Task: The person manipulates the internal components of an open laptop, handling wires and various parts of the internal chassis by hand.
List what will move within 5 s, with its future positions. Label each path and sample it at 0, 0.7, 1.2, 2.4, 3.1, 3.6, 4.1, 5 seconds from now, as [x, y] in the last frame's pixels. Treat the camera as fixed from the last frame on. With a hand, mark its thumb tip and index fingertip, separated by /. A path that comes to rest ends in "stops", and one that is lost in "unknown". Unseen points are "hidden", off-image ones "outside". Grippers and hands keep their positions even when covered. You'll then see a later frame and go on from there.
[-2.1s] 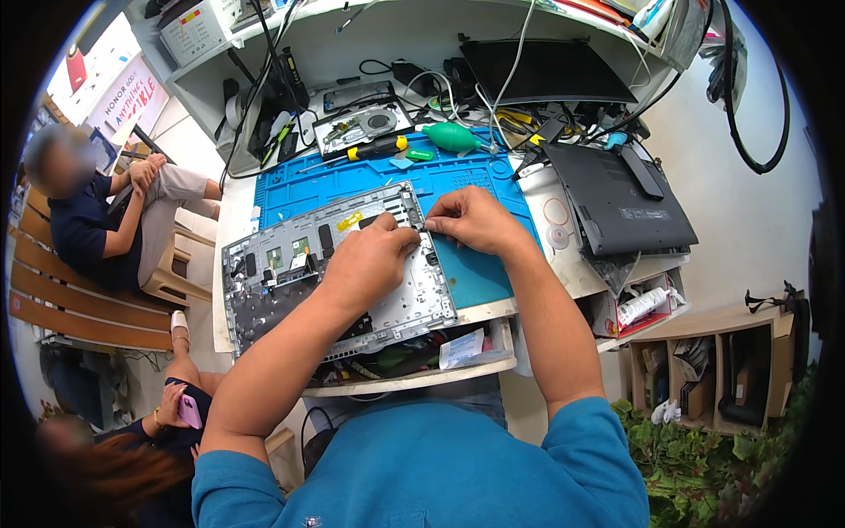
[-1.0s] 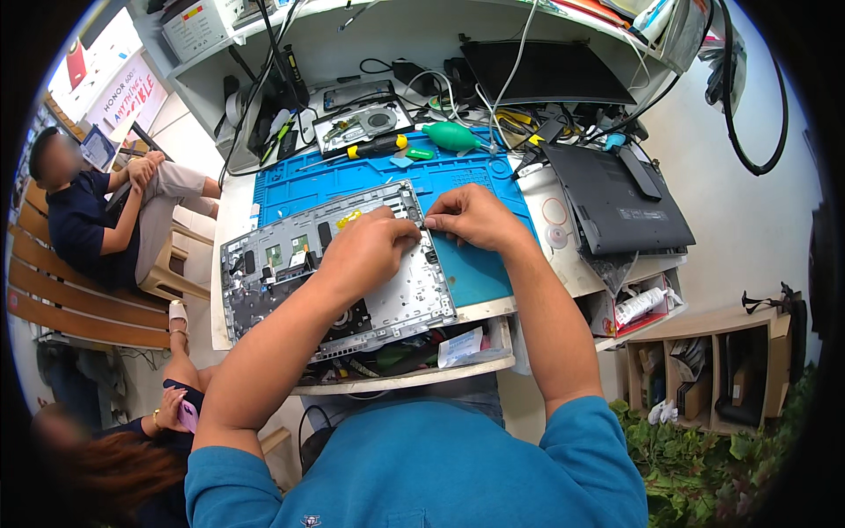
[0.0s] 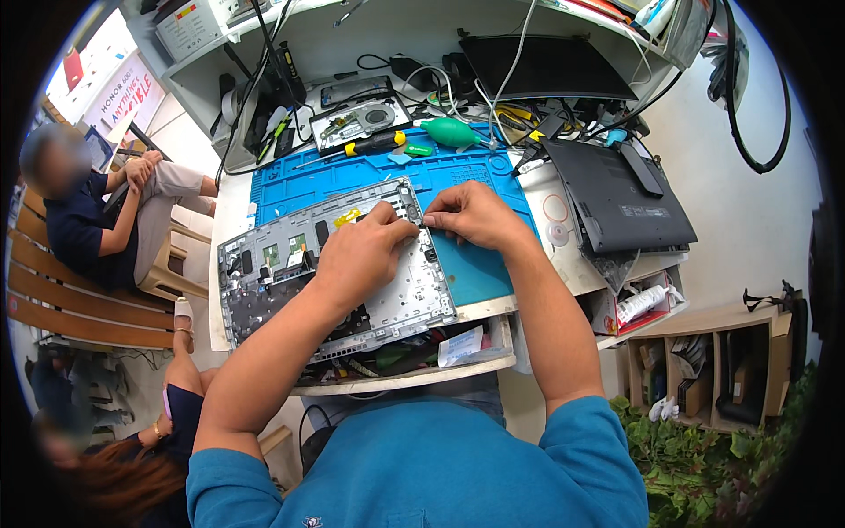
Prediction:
left hand: [399, 243]/[411, 237] [403, 252]/[414, 244] [403, 246]/[415, 238] [398, 296]/[423, 288] [394, 282]/[425, 284] [402, 293]/[422, 287] [403, 296]/[425, 297] [401, 288]/[428, 296]

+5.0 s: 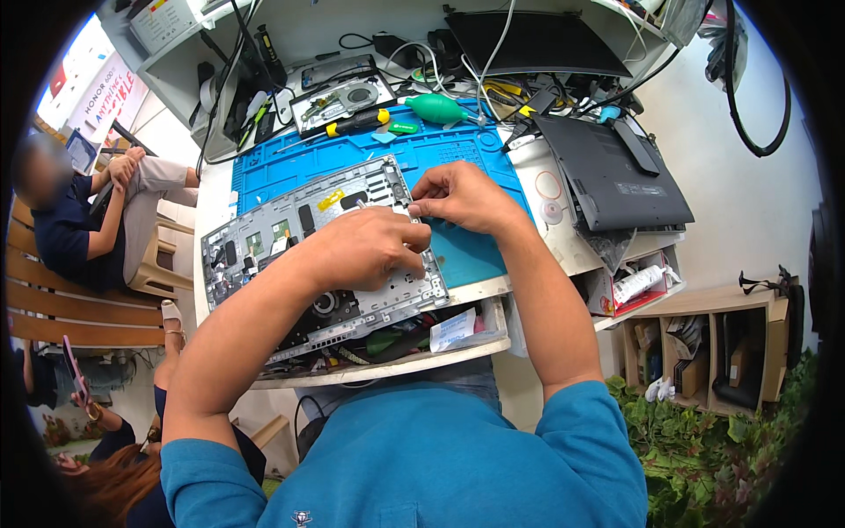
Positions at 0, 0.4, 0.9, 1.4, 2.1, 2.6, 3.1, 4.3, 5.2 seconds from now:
left hand: [389, 271]/[417, 279] [389, 273]/[417, 278] [391, 284]/[414, 280] [394, 290]/[415, 284] [387, 283]/[412, 279] stops

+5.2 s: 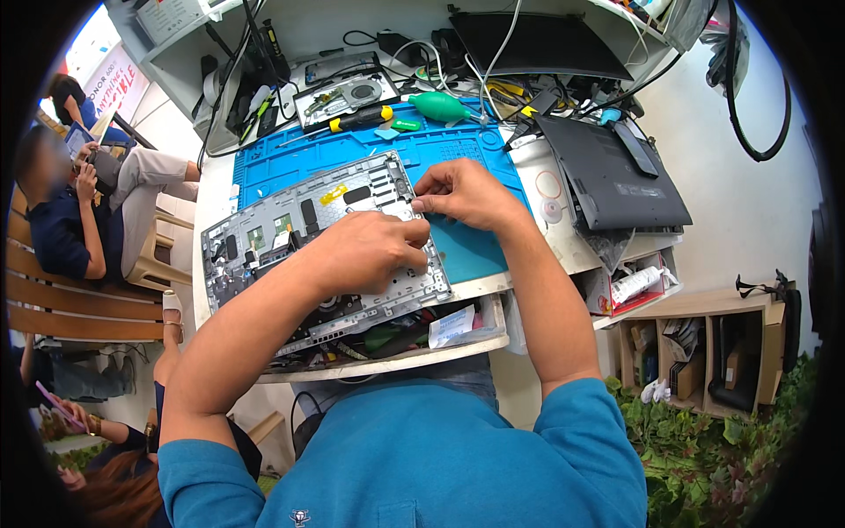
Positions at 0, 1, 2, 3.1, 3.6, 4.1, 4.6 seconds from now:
left hand: [387, 274]/[414, 273] [387, 291]/[409, 289] [369, 301]/[387, 298] [368, 307]/[388, 299] [362, 303]/[389, 294] [371, 297]/[395, 292] [378, 304]/[399, 298]

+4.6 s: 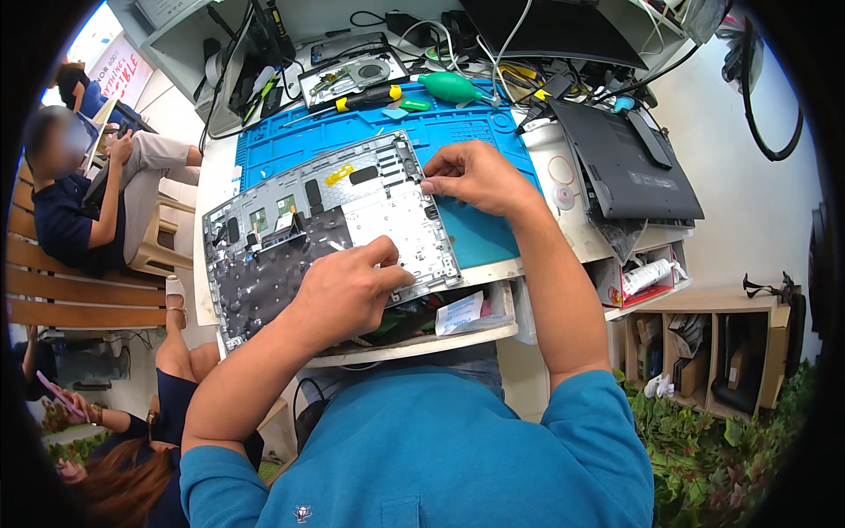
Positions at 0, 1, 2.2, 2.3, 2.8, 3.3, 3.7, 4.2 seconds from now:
left hand: [384, 289]/[406, 283] [385, 298]/[409, 288] [392, 305]/[406, 293] [396, 305]/[408, 293] [395, 303]/[407, 296] [389, 297]/[410, 291] [375, 278]/[412, 281] [385, 285]/[410, 278]

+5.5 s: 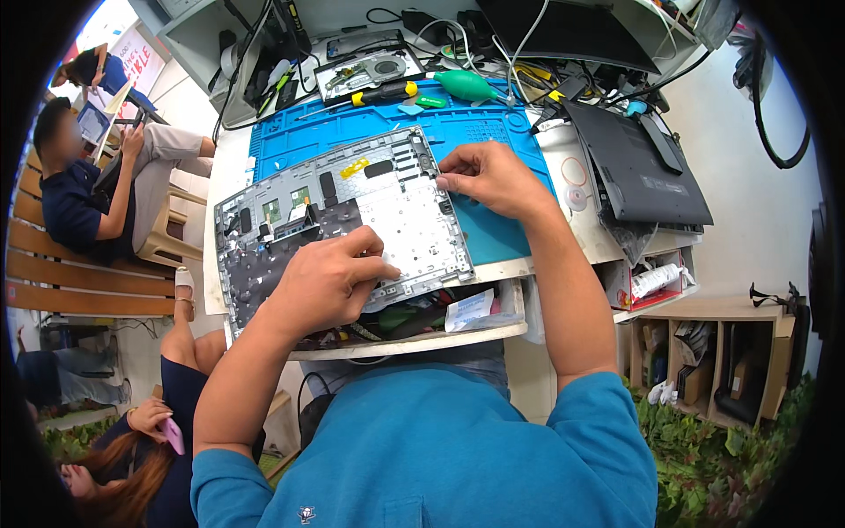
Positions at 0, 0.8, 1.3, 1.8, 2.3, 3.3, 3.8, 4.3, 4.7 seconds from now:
left hand: [369, 280]/[393, 276] [386, 269]/[408, 267] [359, 270]/[378, 261] [365, 269]/[379, 263] [355, 259]/[382, 259] [357, 245]/[391, 257] [367, 246]/[401, 253] [372, 257]/[401, 255] [373, 254]/[400, 253]

